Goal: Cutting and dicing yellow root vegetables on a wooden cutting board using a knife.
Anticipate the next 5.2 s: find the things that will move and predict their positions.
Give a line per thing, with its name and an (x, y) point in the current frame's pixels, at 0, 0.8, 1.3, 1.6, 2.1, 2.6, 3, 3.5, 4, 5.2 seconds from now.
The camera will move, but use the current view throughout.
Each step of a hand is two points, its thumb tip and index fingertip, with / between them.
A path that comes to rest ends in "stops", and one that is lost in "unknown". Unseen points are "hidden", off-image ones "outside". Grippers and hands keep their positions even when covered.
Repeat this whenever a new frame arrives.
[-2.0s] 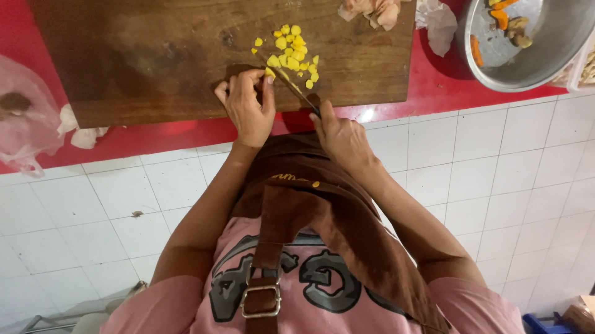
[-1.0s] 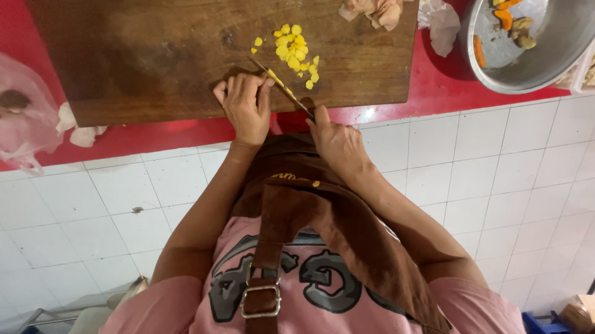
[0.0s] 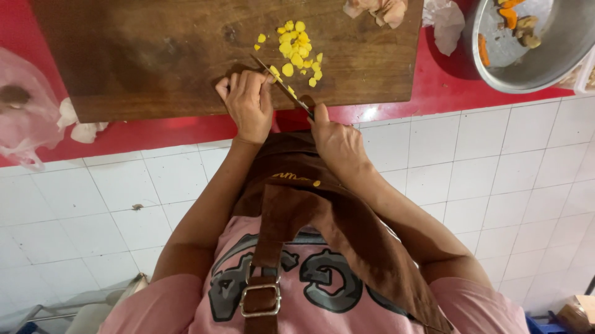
black-handled kitchen knife: (292, 95) (297, 91) (306, 82) (319, 88) (334, 89) (300, 103) (304, 91) (295, 101) stops
small yellow root piece: (269, 75) (275, 76) (251, 69) (251, 69) (249, 67) (247, 65) (266, 73) (268, 78) (269, 81) (269, 85)
left hand: (270, 76)/(266, 88) (280, 80)/(269, 80) (312, 119)/(321, 94) (321, 113)/(326, 89) (284, 82)/(281, 60) (258, 77)/(241, 69) (271, 76)/(260, 74) (276, 82)/(265, 78) (273, 84)/(267, 89) (270, 85)/(270, 94)
right hand: (308, 122)/(321, 123) (304, 118)/(316, 108) (327, 111)/(337, 107) (339, 114)/(346, 108) (350, 122)/(361, 118) (317, 131)/(327, 130) (317, 120)/(329, 117) (306, 126)/(315, 120) (311, 127)/(321, 125) (313, 126)/(322, 131)

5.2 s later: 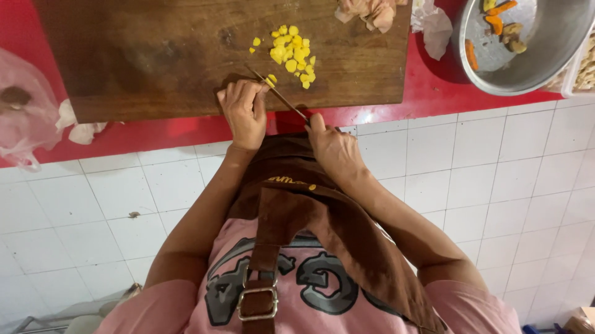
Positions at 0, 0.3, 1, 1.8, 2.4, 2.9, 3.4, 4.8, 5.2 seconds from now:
black-handled kitchen knife: (288, 103) (285, 100) (285, 102) (282, 99) (286, 98) (281, 96) (281, 92) (286, 96) (293, 93)
right hand: (308, 126)/(317, 132) (305, 129)/(312, 132) (311, 129)/(315, 132) (306, 127)/(315, 129) (302, 123)/(315, 124) (298, 119)/(307, 121) (294, 116)/(303, 117) (299, 120)/(310, 119) (304, 120)/(315, 116)

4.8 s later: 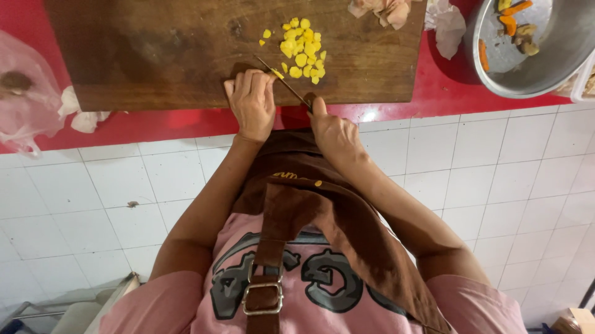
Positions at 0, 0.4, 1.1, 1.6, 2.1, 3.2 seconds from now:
black-handled kitchen knife: (294, 92) (301, 89) (294, 91) (316, 82) (352, 77) (344, 48)
small yellow root piece: (271, 75) (273, 73) (271, 73) (275, 60) hidden hidden
pile of yellow root slices: (303, 48) (303, 48) (303, 48) (304, 49) (308, 38) outside
left hand: (272, 75)/(269, 86) (272, 76)/(270, 84) (270, 77)/(271, 84) (271, 55)/(271, 60) (336, 60)/(325, 3) outside
right hand: (306, 116)/(318, 116) (311, 116)/(323, 113) (307, 115)/(317, 113) (328, 112)/(340, 108) (358, 102)/(371, 102) (353, 74)/(369, 70)

